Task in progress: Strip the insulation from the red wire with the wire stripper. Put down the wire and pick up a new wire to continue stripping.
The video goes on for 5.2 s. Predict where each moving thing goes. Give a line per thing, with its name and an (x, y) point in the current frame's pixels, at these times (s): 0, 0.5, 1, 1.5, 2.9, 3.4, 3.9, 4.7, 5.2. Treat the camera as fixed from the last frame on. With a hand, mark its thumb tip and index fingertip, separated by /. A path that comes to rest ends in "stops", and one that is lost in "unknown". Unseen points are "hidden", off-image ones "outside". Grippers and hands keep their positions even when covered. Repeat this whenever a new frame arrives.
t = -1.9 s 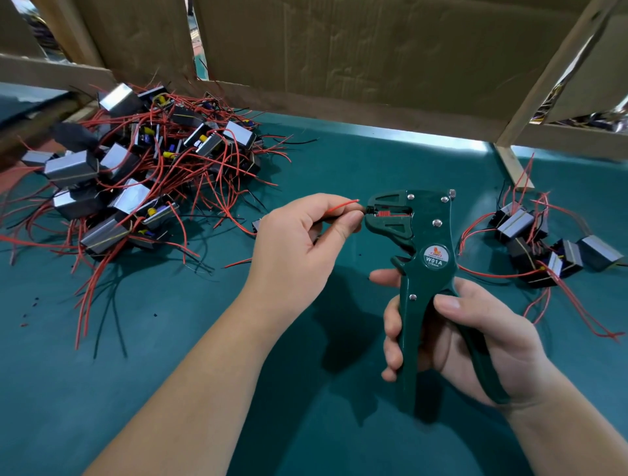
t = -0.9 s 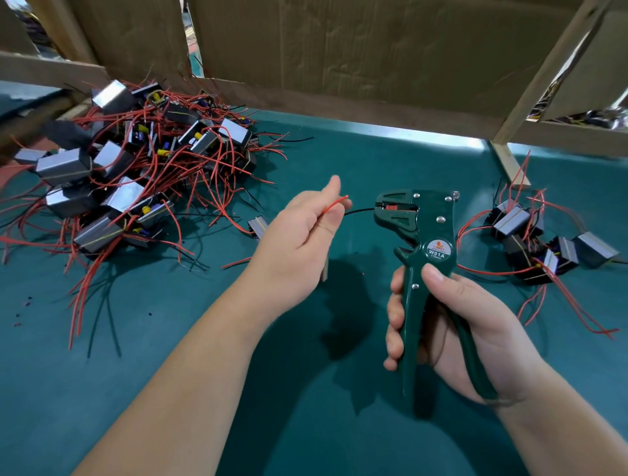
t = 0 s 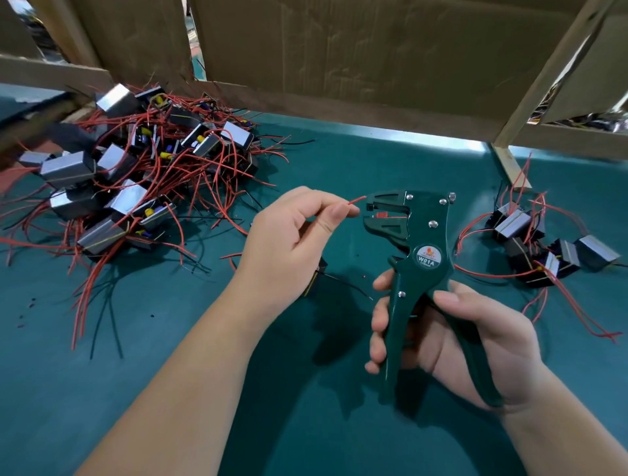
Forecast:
green wire stripper: (421, 267) (424, 273) (428, 273) (447, 264) (429, 260) (537, 227) (487, 238) (487, 239) (474, 242)
small metal module with red and black wires: (314, 278) hidden hidden hidden (388, 246) hidden hidden hidden (506, 241)
small metal module with red and black wires: (258, 229) (258, 229) (258, 229) (258, 229) (258, 229) (267, 236) (310, 259) (318, 262) (319, 267)
left hand: (346, 201)/(360, 212) (350, 212)/(352, 223) (353, 210)/(351, 219) (345, 214)/(356, 230) (356, 242)/(342, 268) (272, 243)/(268, 224) (349, 254)/(324, 224) (308, 275)/(353, 260) (333, 234)/(319, 224)
right hand: (429, 302)/(369, 286) (416, 315)/(372, 298) (417, 314)/(376, 301) (441, 296)/(408, 299) (436, 306)/(369, 264) (480, 251)/(490, 234) (452, 270)/(447, 248) (461, 266)/(449, 236) (456, 269)/(422, 236)

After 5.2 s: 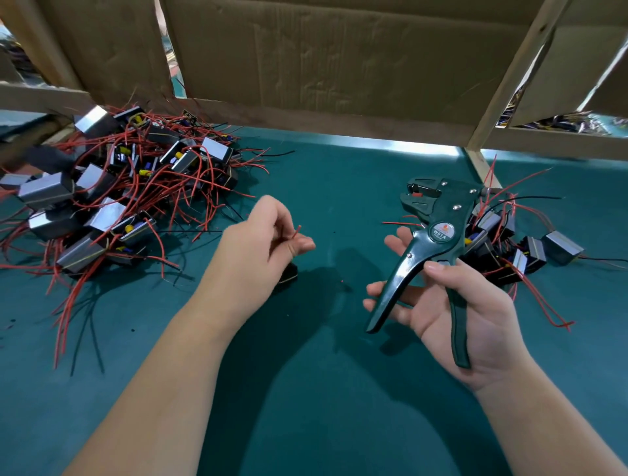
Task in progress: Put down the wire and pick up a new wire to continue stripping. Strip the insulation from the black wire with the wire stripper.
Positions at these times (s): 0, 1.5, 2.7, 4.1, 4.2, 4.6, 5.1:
green wire stripper: (436, 243) (390, 274) (407, 257) (385, 279) (386, 279) (382, 280) (423, 253)
small metal module with red and black wires: (287, 274) (273, 241) (306, 264) (282, 243) (282, 243) (281, 251) (320, 257)
left hand: (307, 241)/(292, 233) (319, 214)/(324, 215) (314, 223)/(314, 228) (321, 230)/(323, 216) (321, 230)/(325, 216) (312, 237)/(316, 240) (317, 282)/(308, 238)
right hand: (420, 270)/(390, 240) (383, 312)/(332, 272) (407, 260)/(364, 274) (378, 317)/(344, 310) (380, 316)/(346, 310) (377, 297)/(350, 316) (418, 264)/(377, 260)

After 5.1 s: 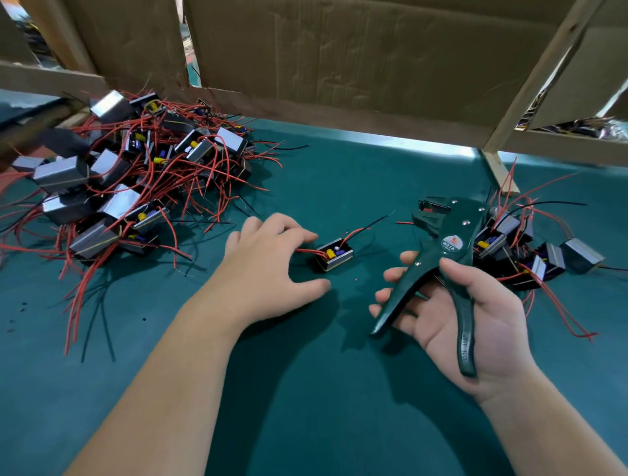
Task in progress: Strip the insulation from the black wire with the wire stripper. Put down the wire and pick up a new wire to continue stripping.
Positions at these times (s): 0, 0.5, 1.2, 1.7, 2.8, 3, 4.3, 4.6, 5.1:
green wire stripper: (444, 254) (424, 255) (447, 240) (475, 239) (442, 245) (416, 252) (399, 268) (403, 273) (404, 270)
small metal module with red and black wires: (334, 254) (378, 267) hidden hidden (480, 245) stops
small metal module with red and black wires: (197, 150) (197, 150) (197, 150) hidden (348, 278) (353, 272) (295, 279) (304, 270) hidden
left hand: (331, 279)/(322, 234) (368, 267)/(378, 245) (256, 221)/(245, 195) (241, 204)/(198, 131) (315, 229)/(274, 266) (333, 241)/(327, 232) (330, 218)/(324, 227) (322, 216)/(343, 219) (333, 220)/(348, 203)
right hand: (438, 266)/(394, 259) (426, 290)/(364, 255) (429, 248)/(417, 234) (455, 237)/(444, 228) (433, 257)/(401, 242) (411, 273)/(373, 253) (396, 310)/(346, 264) (400, 311)/(344, 269) (398, 309)/(349, 265)

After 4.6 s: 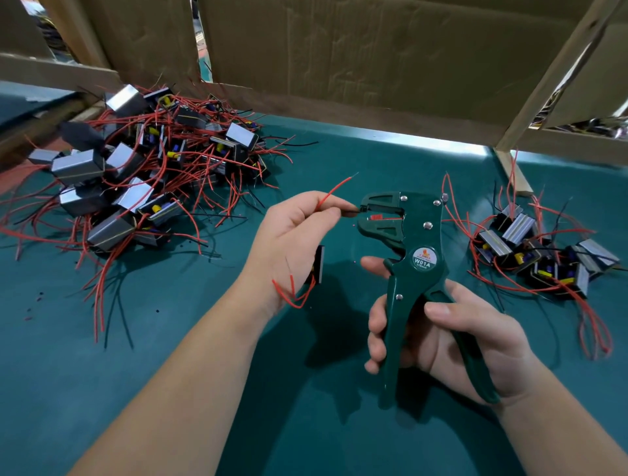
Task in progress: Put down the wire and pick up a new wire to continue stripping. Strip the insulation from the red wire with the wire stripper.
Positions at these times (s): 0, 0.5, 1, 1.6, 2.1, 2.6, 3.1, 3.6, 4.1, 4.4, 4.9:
green wire stripper: (418, 269) (418, 267) (421, 269) (422, 271) (416, 268) (437, 255) (418, 268) (416, 272) (427, 271) (450, 255) (422, 259)
small metal module with red and black wires: (317, 265) hidden hidden hidden hidden hidden hidden hidden hidden (308, 255) (354, 244)
left hand: (335, 211)/(356, 214) (346, 215)/(362, 199) (351, 214)/(359, 209) (349, 216)/(358, 209) (342, 205)/(363, 210) (341, 205)/(360, 223) (349, 216)/(351, 225) (350, 212)/(349, 225) (329, 244)/(346, 221) (326, 254)/(310, 209) (379, 257)/(346, 235)
right hand: (415, 306)/(357, 265) (413, 304)/(361, 261) (406, 303)/(364, 265) (423, 281)/(362, 268) (407, 268)/(374, 298) (441, 265)/(388, 262) (417, 298)/(365, 291) (411, 304)/(368, 299) (392, 295)/(392, 310) (434, 272)/(399, 258) (427, 300)/(353, 270)

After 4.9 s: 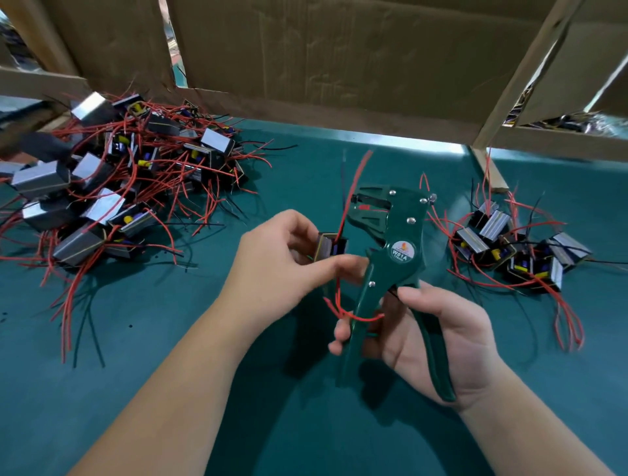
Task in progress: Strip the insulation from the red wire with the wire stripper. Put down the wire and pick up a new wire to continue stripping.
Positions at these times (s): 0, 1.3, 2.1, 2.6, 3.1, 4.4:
green wire stripper: (394, 262) (471, 238) (469, 238) (469, 241) (453, 245) (447, 242)
small metal module with red and black wires: (329, 249) (450, 217) stops
small metal module with red and black wires: (133, 222) hidden (299, 271) (298, 253) (297, 258) hidden
left hand: (356, 260)/(323, 239) (236, 217)/(238, 186) (263, 226)/(271, 193) (316, 264)/(296, 176) (275, 247)/(296, 222) (338, 266)/(335, 269)
right hand: (398, 304)/(330, 275) (435, 262)/(426, 218) (444, 264)/(420, 215) (448, 265)/(419, 219) (434, 266)/(402, 232) (435, 271)/(400, 224)

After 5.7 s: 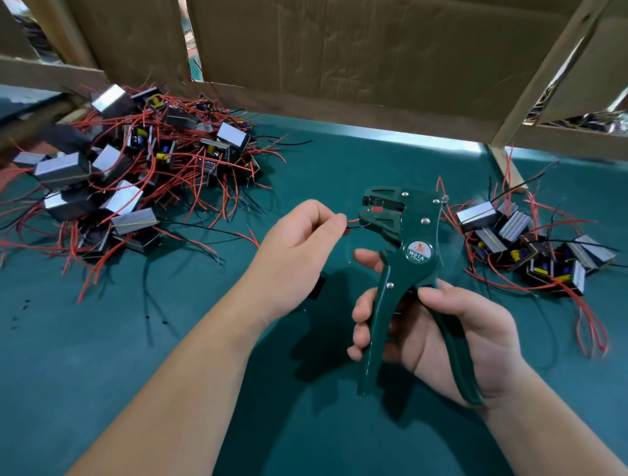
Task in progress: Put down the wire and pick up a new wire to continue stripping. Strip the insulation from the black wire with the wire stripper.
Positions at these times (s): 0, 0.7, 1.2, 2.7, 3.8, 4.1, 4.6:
green wire stripper: (412, 262) (409, 274) (414, 276) (419, 278) (435, 246) (492, 229) (460, 244)
small metal module with red and black wires: (317, 287) hidden hidden hidden (393, 232) (474, 214) hidden
left hand: (343, 217)/(339, 241) (346, 213)/(350, 217) (347, 211)/(351, 215) (347, 213)/(349, 217) (379, 253)/(399, 255) (295, 227)/(275, 179) (219, 238)/(218, 210)
right hand: (411, 292)/(346, 258) (400, 312)/(343, 284) (399, 319)/(364, 305) (397, 315)/(365, 306) (457, 261)/(378, 244) (446, 249)/(460, 243) (436, 268)/(426, 247)

